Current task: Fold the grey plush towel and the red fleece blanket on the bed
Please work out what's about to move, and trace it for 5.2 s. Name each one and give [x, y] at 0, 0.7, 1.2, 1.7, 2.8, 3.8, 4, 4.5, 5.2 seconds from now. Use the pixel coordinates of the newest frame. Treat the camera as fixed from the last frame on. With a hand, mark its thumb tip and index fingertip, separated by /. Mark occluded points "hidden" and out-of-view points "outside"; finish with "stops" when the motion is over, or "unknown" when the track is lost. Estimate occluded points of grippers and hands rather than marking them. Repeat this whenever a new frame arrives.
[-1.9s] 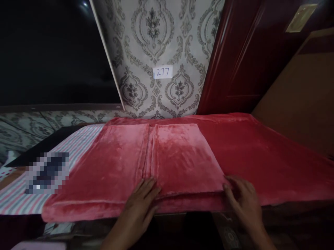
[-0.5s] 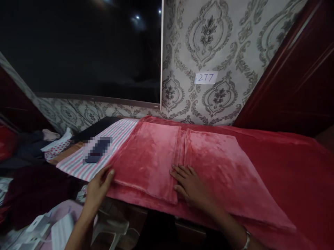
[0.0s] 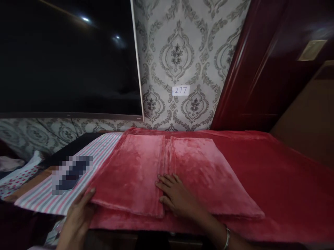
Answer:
folded pinkish-red fleece blanket: [167, 174] [169, 174] [167, 171] [170, 167] [203, 166] [203, 167] [205, 164] [226, 148] [184, 158]
right hand: [158, 199]/[154, 184] [112, 199]/[118, 156] [127, 181]/[120, 165] [135, 180]/[129, 161] [239, 195]/[231, 180] [241, 203]/[244, 188] [241, 201]/[241, 186] [326, 153]/[330, 132] [244, 187]/[236, 181]

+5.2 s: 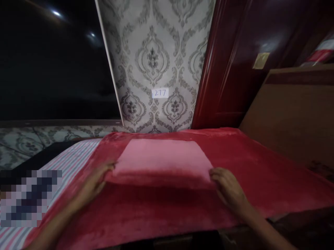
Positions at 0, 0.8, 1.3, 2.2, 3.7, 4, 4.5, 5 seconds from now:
folded pinkish-red fleece blanket: [162, 162] [164, 170] [164, 170] [163, 173] [162, 172] [163, 173] [164, 172] [164, 170]
left hand: [112, 176]/[114, 171] [121, 183]/[118, 182] [122, 186]/[118, 192] [154, 185]/[151, 168] [152, 149]/[150, 143] [151, 151]/[149, 145] [148, 153]/[147, 145] [126, 207]/[131, 189]
right hand: [215, 182]/[209, 178] [206, 189]/[208, 188] [209, 190]/[211, 192] [174, 188]/[171, 171] [175, 149]/[176, 143] [176, 151]/[177, 146] [179, 153]/[179, 145] [209, 207]/[200, 188]

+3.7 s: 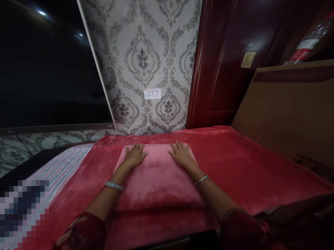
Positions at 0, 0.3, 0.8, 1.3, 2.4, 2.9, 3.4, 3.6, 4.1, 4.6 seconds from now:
folded pinkish-red fleece blanket: [158, 175] [158, 176] [159, 175] [158, 174] [158, 189] [158, 193] [158, 193] [157, 192] [158, 192] [160, 193]
left hand: [146, 152]/[144, 146] [145, 154]/[143, 148] [143, 156]/[141, 149] [120, 216]/[125, 196] [121, 149]/[120, 147] [126, 157]/[124, 160] unknown
right hand: [169, 151]/[171, 144] [171, 153]/[172, 147] [174, 154]/[174, 147] [205, 208]/[195, 189] [189, 141]/[187, 143] [184, 152]/[183, 154] [183, 154]/[182, 147] [165, 167]/[161, 155] [164, 170]/[160, 159] [171, 163]/[168, 154]

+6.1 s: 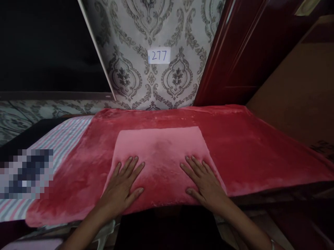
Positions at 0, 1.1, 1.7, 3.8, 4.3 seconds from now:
folded pinkish-red fleece blanket: [161, 164] [159, 167] [156, 148] [162, 145] [161, 149]
left hand: [141, 185]/[144, 164] [122, 149]/[120, 146] [118, 126]/[114, 118] [114, 166]/[112, 161] [111, 169]/[107, 162]

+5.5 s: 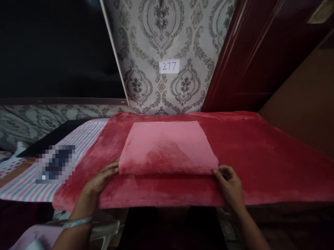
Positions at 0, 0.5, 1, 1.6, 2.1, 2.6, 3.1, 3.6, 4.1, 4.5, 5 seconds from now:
right hand: [212, 168]/[216, 169] [213, 167]/[215, 166] [220, 163]/[219, 166] [210, 166]/[213, 167] [210, 168]/[210, 166] [213, 168]/[213, 169] [183, 155]/[184, 141] [180, 160]/[181, 146] [180, 159]/[181, 145] [173, 161]/[167, 149] [173, 145]/[170, 136]

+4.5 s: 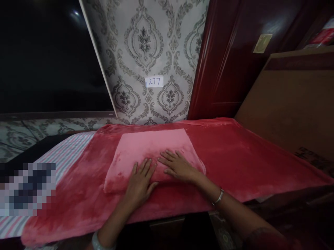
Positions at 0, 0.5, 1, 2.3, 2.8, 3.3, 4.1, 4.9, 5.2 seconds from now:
left hand: [155, 181]/[157, 165] [153, 182]/[155, 167] [157, 161]/[162, 153] [152, 143]/[156, 142] [146, 154]/[150, 144] [145, 146]/[147, 138] [185, 191]/[192, 168] [183, 190]/[191, 168] [184, 189]/[190, 171]
right hand: [163, 171]/[157, 159] [163, 155]/[160, 146] [152, 176]/[147, 166] [146, 178]/[140, 166] [136, 196]/[128, 178] [136, 195]/[128, 177] [169, 157]/[162, 151] [167, 138]/[165, 133] [166, 137]/[164, 130]

